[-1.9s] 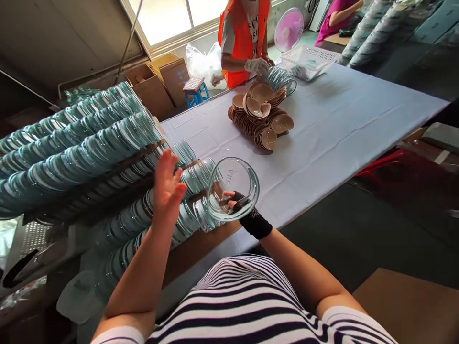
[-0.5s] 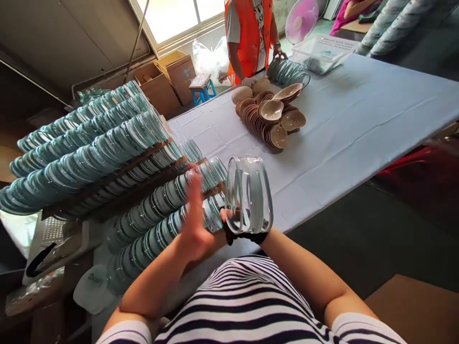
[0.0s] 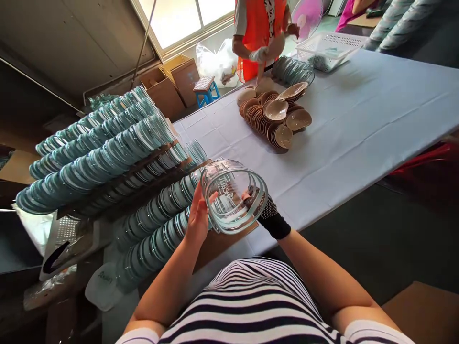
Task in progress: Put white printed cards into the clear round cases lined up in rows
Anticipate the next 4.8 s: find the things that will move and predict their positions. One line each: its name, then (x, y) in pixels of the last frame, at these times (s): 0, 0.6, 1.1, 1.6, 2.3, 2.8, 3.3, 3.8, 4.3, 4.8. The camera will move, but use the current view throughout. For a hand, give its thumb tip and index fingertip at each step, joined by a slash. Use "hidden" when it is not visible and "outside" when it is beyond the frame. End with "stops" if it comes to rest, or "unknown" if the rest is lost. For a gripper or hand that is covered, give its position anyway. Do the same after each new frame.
clear round case: (234, 196) (228, 205) (213, 199) (240, 202) (232, 203) (227, 203) (223, 201) hidden hidden hidden
stack of white printed cards: (104, 286) (104, 286) (104, 286) (104, 286) (104, 286) (104, 286) (104, 286) (104, 286) (99, 278) (91, 288)
left hand: (197, 201)/(199, 174) (207, 237)/(195, 186) (196, 201)/(201, 181) (240, 204)/(230, 189) (215, 227)/(205, 208) (217, 228)/(206, 208) (201, 236)/(188, 221) (102, 294)/(93, 290) (112, 287)/(103, 280) (92, 298)/(81, 295)
right hand: (240, 195)/(241, 196) (250, 192)/(250, 196) (260, 196)/(251, 174) unknown

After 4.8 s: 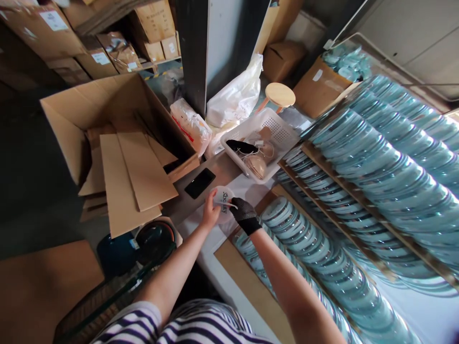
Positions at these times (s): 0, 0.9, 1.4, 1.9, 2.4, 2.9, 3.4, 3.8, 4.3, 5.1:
stack of white printed cards: (224, 199) (227, 203) (226, 204) (227, 203) (226, 203) (224, 205) (224, 199) (246, 209) outside outside
left hand: (217, 205)/(215, 189) (222, 213)/(217, 198) (218, 206)/(209, 191) (222, 213)/(214, 196) (221, 211)/(213, 196) (217, 208)/(207, 193) (219, 206)/(223, 200) (237, 208)/(238, 203) outside outside
right hand: (231, 205)/(229, 200) (236, 203)/(241, 195) (237, 202)/(236, 200) (236, 204)/(236, 204) (235, 204)/(235, 202) (233, 204)/(231, 196) (228, 209)/(233, 194) (260, 209)/(253, 204) outside outside

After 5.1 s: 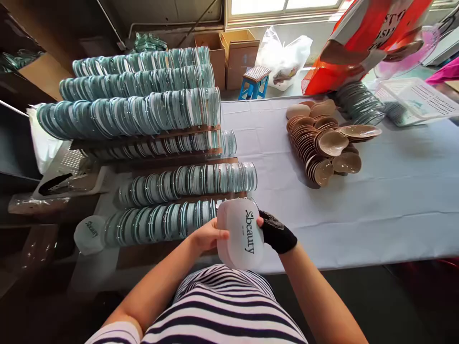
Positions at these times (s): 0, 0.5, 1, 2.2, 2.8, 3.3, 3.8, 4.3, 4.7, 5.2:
stack of white printed cards: (240, 233) (225, 207) (241, 184) (255, 193) (246, 201) (240, 207) (224, 201) (236, 190) (240, 194) (238, 193)
white printed card: hidden hidden (272, 238) (255, 222) hidden hidden hidden hidden hidden hidden
white printed card: hidden hidden hidden hidden hidden hidden (247, 209) (244, 230) (243, 223) hidden
left hand: (231, 229)/(239, 221) (223, 210)/(223, 205) (237, 190)/(238, 186) (253, 196)/(251, 191) (246, 205)/(243, 200) (239, 212)/(239, 206) (230, 206)/(229, 201) (235, 193)/(234, 187) (238, 195)/(237, 190) (238, 197)/(236, 192)
right hand: (252, 214)/(242, 215) (239, 215)/(242, 201) (287, 251)/(282, 245) (250, 228)/(248, 232) (260, 211)/(263, 200) (253, 218)/(263, 205) (253, 224)/(251, 223) (251, 246)/(249, 240) (244, 230)/(244, 229) (236, 228)/(238, 234)

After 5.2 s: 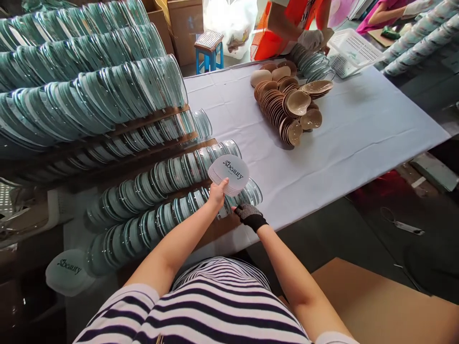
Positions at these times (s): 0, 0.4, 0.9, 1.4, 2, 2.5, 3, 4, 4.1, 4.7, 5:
stack of white printed cards: (229, 174) (225, 183) (207, 175) (211, 178) (212, 179) (211, 184) (190, 182) (189, 185) (189, 186) (181, 196) (171, 191)
white printed card: hidden hidden (238, 221) (226, 207) hidden hidden hidden hidden hidden hidden hidden
left hand: (229, 178)/(226, 174) (225, 188)/(222, 183) (207, 179)/(203, 174) (210, 181)/(206, 175) (211, 183)/(208, 177) (210, 189)/(207, 184) (190, 187)/(185, 181) (186, 188)/(184, 184) (186, 188)/(184, 184) (184, 198)/(181, 193) (171, 194)/(168, 190)
right hand: (234, 207)/(237, 212) (242, 190)/(249, 176) (249, 228)/(247, 218) (229, 213)/(231, 212) (216, 209)/(214, 209) (233, 191)/(235, 181) (232, 216)/(232, 210) (210, 217)/(208, 220) (208, 216)/(207, 221) (196, 202)/(198, 189) (210, 221)/(213, 217)

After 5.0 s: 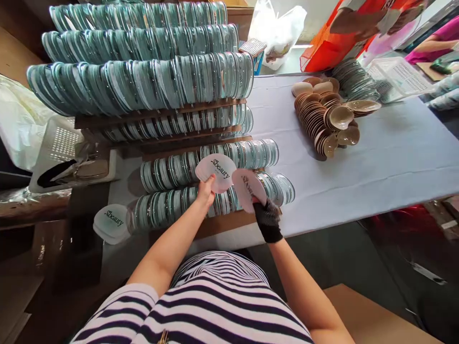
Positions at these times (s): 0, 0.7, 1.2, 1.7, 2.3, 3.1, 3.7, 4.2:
stack of white printed cards: (217, 172) (217, 173) (216, 174) (216, 175) (210, 182) hidden hidden (198, 179)
right hand: (251, 206)/(250, 203) (230, 212)/(231, 211) unknown

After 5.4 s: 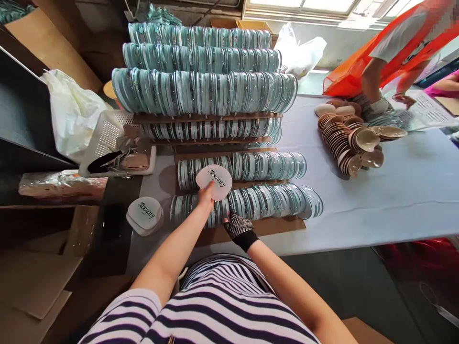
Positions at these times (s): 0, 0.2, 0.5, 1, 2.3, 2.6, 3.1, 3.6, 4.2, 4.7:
stack of white printed cards: (214, 182) (213, 181) (212, 181) (217, 184) (198, 186) (198, 187) (197, 198) (182, 191) stops
left hand: (215, 180)/(211, 179) (213, 180)/(210, 178) (212, 180)/(208, 179) (218, 185)/(213, 181) (198, 184)/(194, 183) (198, 184)/(194, 183) (200, 196)/(197, 195) (178, 189)/(176, 189) (177, 191)/(174, 190) (175, 191)/(175, 189)
right hand: (227, 218)/(229, 214) (231, 218)/(230, 219) (226, 218)/(225, 220) (236, 187)/(240, 175) (216, 218)/(216, 219) (213, 225)/(210, 224) (212, 205)/(212, 190) unknown

